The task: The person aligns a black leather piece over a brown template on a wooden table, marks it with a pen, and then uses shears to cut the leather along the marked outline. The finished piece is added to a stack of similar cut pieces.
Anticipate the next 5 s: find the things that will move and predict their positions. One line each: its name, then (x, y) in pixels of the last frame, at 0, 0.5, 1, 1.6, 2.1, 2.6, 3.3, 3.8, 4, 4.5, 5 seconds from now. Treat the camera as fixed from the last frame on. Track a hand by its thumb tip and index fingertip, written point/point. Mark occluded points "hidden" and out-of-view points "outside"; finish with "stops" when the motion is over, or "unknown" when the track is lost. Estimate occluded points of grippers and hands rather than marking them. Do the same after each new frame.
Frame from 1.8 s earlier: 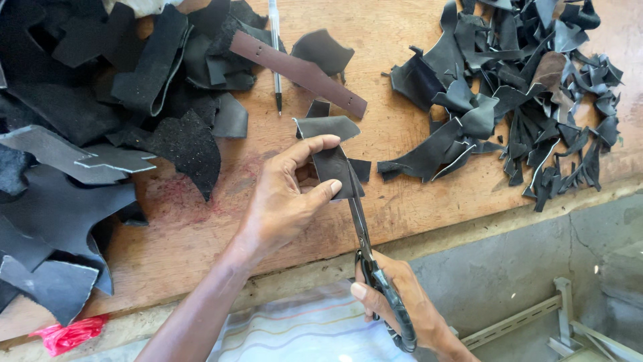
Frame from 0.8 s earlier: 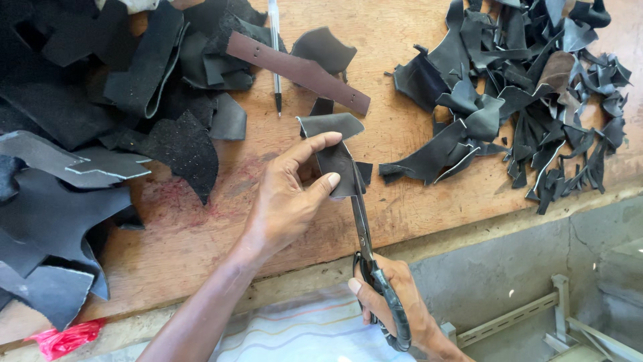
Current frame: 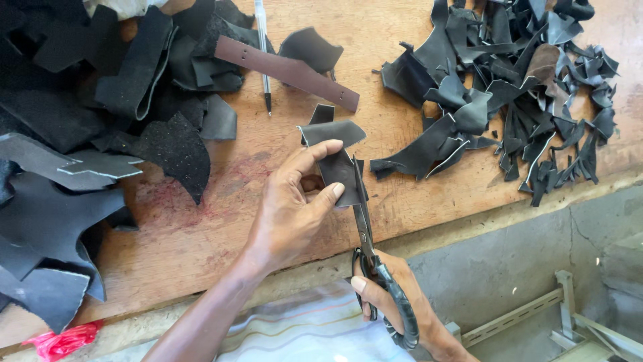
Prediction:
black leather piece: (337, 163) (335, 162) (335, 161) (336, 166) (338, 180) (337, 178) (340, 176) (341, 175) (340, 174) (349, 183) (351, 182)
left hand: (342, 191)/(342, 144) (339, 187)/(337, 144) (343, 185)/(337, 141) (336, 192)/(332, 145) (331, 207)/(339, 167) (333, 203)/(340, 166) (336, 201)/(344, 163) (337, 199)/(343, 162) (337, 200)/(344, 162) (343, 213)/(354, 169) (347, 214)/(352, 166)

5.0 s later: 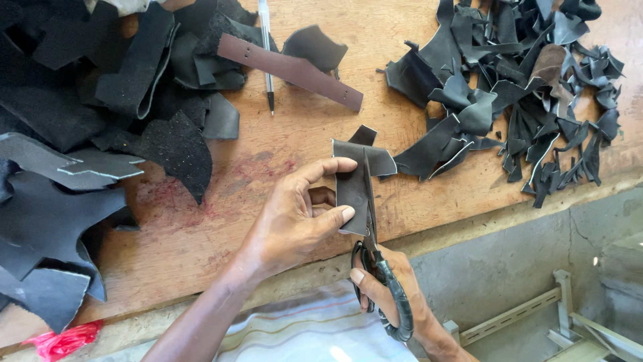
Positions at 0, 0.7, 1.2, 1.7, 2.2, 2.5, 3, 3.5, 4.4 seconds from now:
black-handled metal shears: (373, 250) (368, 256) (363, 257) (350, 262) (359, 256) (356, 255) (366, 269) (368, 270) (361, 260)
black leather piece: (354, 184) (354, 186) (347, 187) (338, 174) (341, 180) (342, 172) (350, 191) (345, 194) (354, 178)
left hand: (349, 215)/(355, 167) (349, 213)/(350, 173) (341, 190)/(338, 148) (325, 180)/(333, 145) (338, 201)/(344, 132) (331, 168)/(335, 128) (352, 206)/(349, 132) (346, 212)/(342, 136) (340, 188)/(349, 138)
right hand: (355, 272)/(363, 281) (350, 278)/(360, 289) (346, 281)/(359, 288) (341, 295)/(354, 300) (345, 282)/(359, 289) (341, 283)/(358, 287) (352, 295)/(362, 295) (348, 286)/(347, 276) (344, 288)/(359, 293)

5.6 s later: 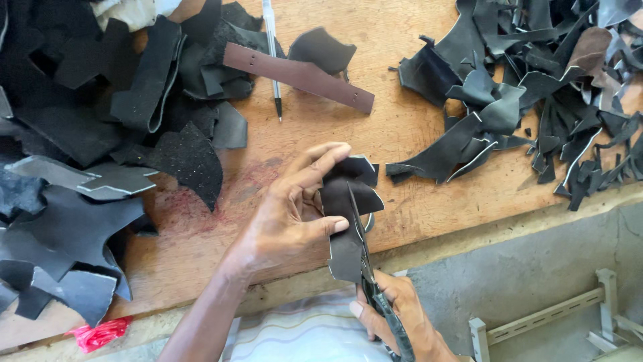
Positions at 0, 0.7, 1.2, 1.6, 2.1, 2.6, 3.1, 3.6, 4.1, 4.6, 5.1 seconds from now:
black-handled metal shears: (368, 277) (367, 278) (367, 269) (376, 267) (369, 259) (367, 264) (365, 264) (367, 260) (367, 263) stops
black leather piece: (347, 211) (338, 208) (350, 201) (349, 201) (339, 176) (340, 180) (341, 192) (340, 180) (340, 182) (342, 186) (339, 200)
left hand: (346, 228)/(347, 150) (337, 220)/(342, 165) (336, 206)/(328, 178) (345, 227)/(358, 149) (332, 212)/(342, 135) (328, 185)/(333, 135) (327, 189)/(336, 163) (332, 192)/(339, 136) (332, 191)/(343, 137) (335, 192)/(345, 138) (340, 208)/(349, 149)
right hand: (354, 306)/(360, 303) (352, 304)/(346, 285) (356, 303)/(373, 308) (363, 298)/(370, 294) (355, 291)/(372, 292) (352, 295)/(369, 296) (352, 298)/(367, 300) stops

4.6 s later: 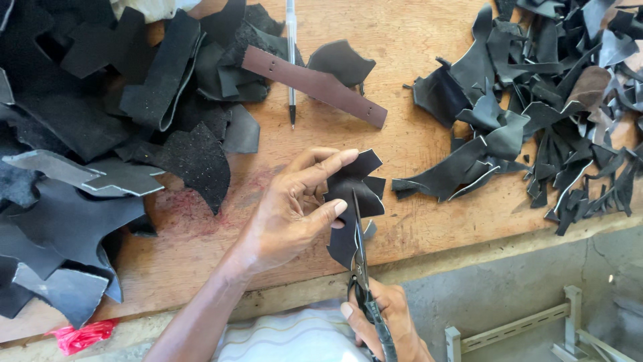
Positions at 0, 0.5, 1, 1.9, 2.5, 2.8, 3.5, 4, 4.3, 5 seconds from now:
black-handled metal shears: (362, 280) (363, 280) (362, 278) (364, 280) (363, 264) (362, 257) (366, 265) (359, 264) (321, 217) (318, 208)
black leather piece: (351, 201) (346, 215) (346, 216) (347, 231) (342, 225) (340, 222) (293, 249) (266, 251) (295, 258) (289, 161)
curled black leather offcut: hidden hidden hidden hidden hidden (354, 168) (354, 168) (354, 168) (354, 168) (327, 149)
left hand: (342, 207)/(357, 154) (347, 224)/(360, 166) (347, 223)/(356, 161) (350, 237)/(356, 172) (341, 189)/(346, 192) (346, 177)/(355, 180) (337, 203)/(336, 209) (301, 216)/(300, 215) (261, 246)/(257, 211) (271, 200)/(268, 182)
right hand: (346, 307)/(359, 315) (347, 308)/(361, 317) (345, 306)/(358, 315) (345, 306)/(343, 304) (346, 290)/(356, 297) (343, 277)/(357, 289) (347, 298)/(368, 291) (342, 293)/(374, 287) (340, 264)/(342, 231) (317, 138)/(318, 126)

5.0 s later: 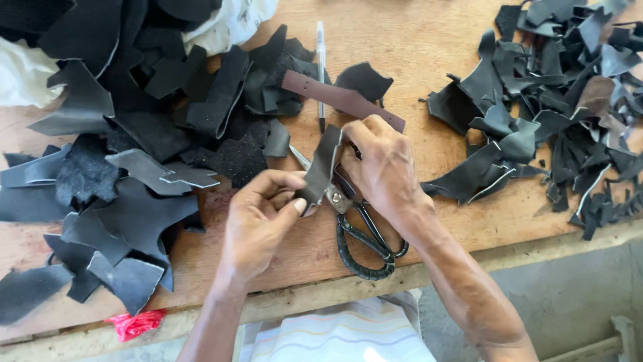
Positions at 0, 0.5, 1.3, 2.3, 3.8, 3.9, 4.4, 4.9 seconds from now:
black leather piece: (321, 167) (339, 173) (373, 203) (364, 184) (353, 188) (352, 187) (319, 187) (315, 202)
left hand: (305, 202)/(303, 185) (330, 206)/(326, 194) (358, 243)/(347, 233) (323, 212)/(327, 192) (344, 182)/(344, 164) (326, 177)/(316, 152) (314, 215)/(301, 173) (318, 224)/(309, 190)
right hand: (345, 148)/(346, 136) (492, 160)/(509, 144) (402, 166)/(395, 148) (407, 167)/(401, 153) (385, 192)/(375, 159) (375, 196)/(366, 171) (333, 207)/(328, 174) (333, 222)/(327, 190)

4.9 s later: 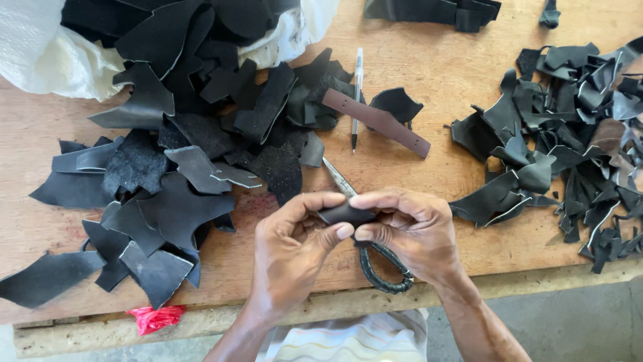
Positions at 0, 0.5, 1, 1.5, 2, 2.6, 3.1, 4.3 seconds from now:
black leather piece: (348, 213) (351, 234) (344, 235) (361, 240) (364, 228) (366, 223) (369, 225) (362, 209)
left hand: (351, 234)/(343, 201) (353, 241)/(348, 221) (335, 205)/(346, 237) (355, 228)/(355, 225) (364, 217)/(361, 227) (368, 238)/(351, 181) (373, 234)/(352, 179) (342, 205)/(330, 172)
right hand: (362, 234)/(359, 203) (357, 238)/(359, 222) (343, 214)/(351, 222) (358, 225)/(362, 216) (366, 208)/(364, 219) (386, 241)/(391, 194) (389, 234)/(387, 198) (375, 227)/(384, 205)

